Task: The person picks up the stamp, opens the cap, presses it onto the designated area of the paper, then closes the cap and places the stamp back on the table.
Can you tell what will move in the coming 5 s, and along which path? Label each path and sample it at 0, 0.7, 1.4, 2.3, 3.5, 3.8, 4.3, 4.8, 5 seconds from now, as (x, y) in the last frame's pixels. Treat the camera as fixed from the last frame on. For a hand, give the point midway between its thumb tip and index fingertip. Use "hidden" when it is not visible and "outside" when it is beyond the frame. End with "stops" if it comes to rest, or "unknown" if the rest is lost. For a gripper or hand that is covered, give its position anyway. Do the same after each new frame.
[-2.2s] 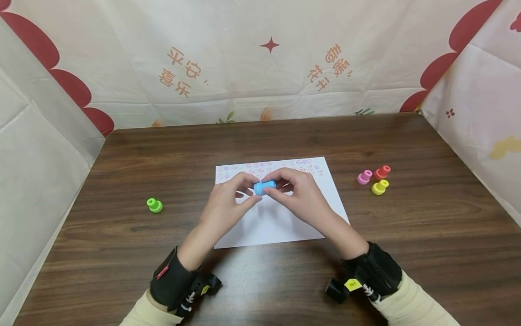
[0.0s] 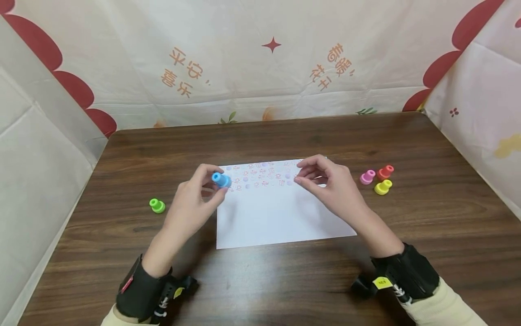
blue stamp: (221, 180) (166, 170) (137, 180) (137, 204) stops
yellow stamp: (384, 187) (384, 187) (384, 187) (384, 187) (385, 187) (386, 186) (379, 180) (350, 177) (342, 178)
yellow stamp cap: (380, 191) (380, 191) (380, 191) (380, 191) (381, 191) (381, 190) (373, 184) (343, 181) (334, 181)
left hand: (232, 183) (178, 173) (147, 182) (148, 207) (147, 206) (147, 201) (156, 191) (197, 186) (212, 187)
right hand: (305, 175) (349, 162) (381, 160) (395, 176) (395, 187) (396, 186) (389, 180) (361, 179) (351, 179)

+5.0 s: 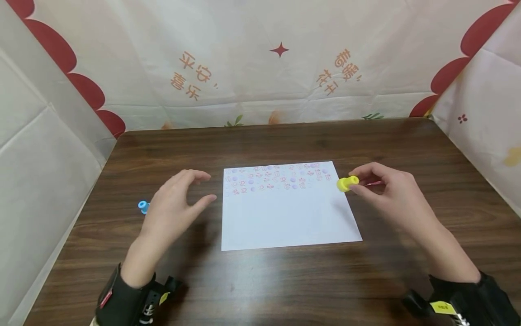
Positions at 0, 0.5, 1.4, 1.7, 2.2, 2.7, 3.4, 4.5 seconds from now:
yellow stamp: (348, 183) (322, 190) (288, 199) (281, 202) (284, 204) (310, 192) (334, 180) (336, 173)
yellow stamp cap: (341, 186) (315, 193) (280, 201) (272, 203) (274, 204) (249, 194) (235, 196) (233, 196)
left hand: (219, 188) (238, 194) (275, 204) (284, 205) (286, 206) (259, 196) (245, 199) (242, 200)
right hand: (357, 184) (333, 192) (300, 202) (295, 204) (291, 206) (318, 195) (340, 180) (344, 173)

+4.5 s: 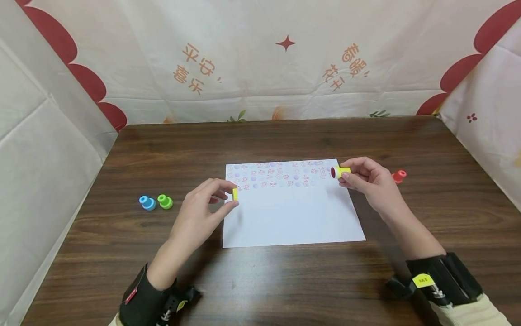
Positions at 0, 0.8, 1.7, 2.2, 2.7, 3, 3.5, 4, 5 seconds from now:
yellow stamp: (341, 172) (339, 170) (325, 179) (324, 179) (324, 180) (324, 180) (323, 180) (324, 180) (330, 163)
right hand: (350, 171) (346, 170) (332, 180) (333, 180) (332, 180) (332, 179) (333, 179) (332, 181) (336, 167)

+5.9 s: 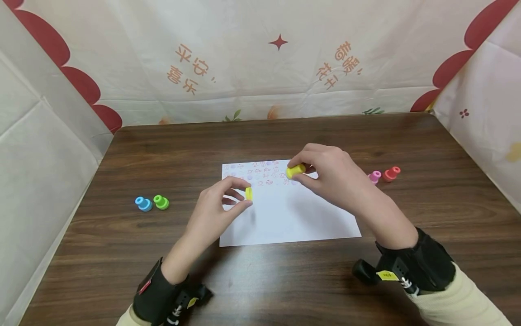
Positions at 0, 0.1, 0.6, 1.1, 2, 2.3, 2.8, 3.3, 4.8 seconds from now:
yellow stamp: (296, 170) (293, 173) (280, 185) (273, 192) (270, 193) (268, 193) (252, 185) (224, 175) (132, 167)
yellow stamp cap: (249, 194) (251, 194) (257, 195) (261, 196) (259, 195) (258, 196) (245, 187) (220, 179) (141, 170)
left hand: (259, 196) (260, 196) (266, 197) (271, 198) (271, 197) (272, 197) (258, 189) (231, 177) (147, 168)
right hand: (301, 176) (298, 179) (284, 190) (278, 195) (273, 196) (271, 196) (281, 188) (300, 179) (360, 161)

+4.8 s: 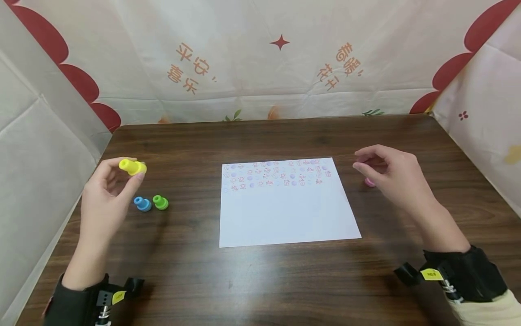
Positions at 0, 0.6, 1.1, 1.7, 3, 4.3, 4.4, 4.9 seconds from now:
yellow stamp: (131, 167) (118, 170) (122, 179) (148, 186) (160, 188) stops
yellow stamp cap: (141, 169) (127, 172) (129, 181) (153, 189) (163, 192) stops
pink stamp: (370, 182) (370, 182) (370, 182) (370, 182) (374, 179) (370, 176) (367, 176) (352, 175)
pink stamp cap: (369, 185) (369, 185) (369, 185) (369, 185) (370, 183) (364, 180) (361, 179) (345, 179)
left hand: (147, 168) (131, 171) (133, 179) (158, 185) (163, 188) (163, 180) (165, 178) (190, 174)
right hand: (361, 163) (372, 165) (376, 168) (379, 169) (383, 175) (379, 177) (378, 177) (360, 178)

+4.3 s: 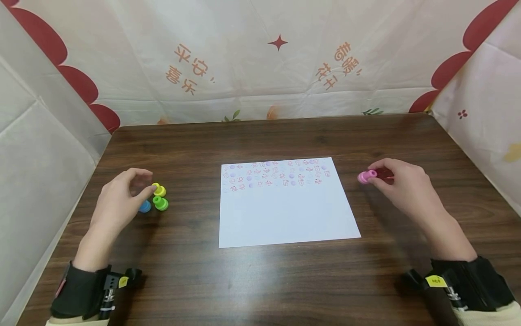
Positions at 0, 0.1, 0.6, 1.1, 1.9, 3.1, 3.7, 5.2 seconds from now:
pink stamp: (368, 176) (365, 176) (350, 175) (324, 186) (290, 199) (276, 208) (320, 186) (335, 172)
pink stamp cap: (362, 179) (360, 178) (343, 178) (317, 189) (284, 201) (267, 208) (233, 196) (221, 199)
left hand: (162, 181) (164, 179) (189, 175) (223, 184) (266, 203) (280, 210) (245, 199) (231, 201)
right hand: (378, 176) (377, 176) (359, 177) (334, 187) (300, 200) (284, 211) (329, 188) (342, 174)

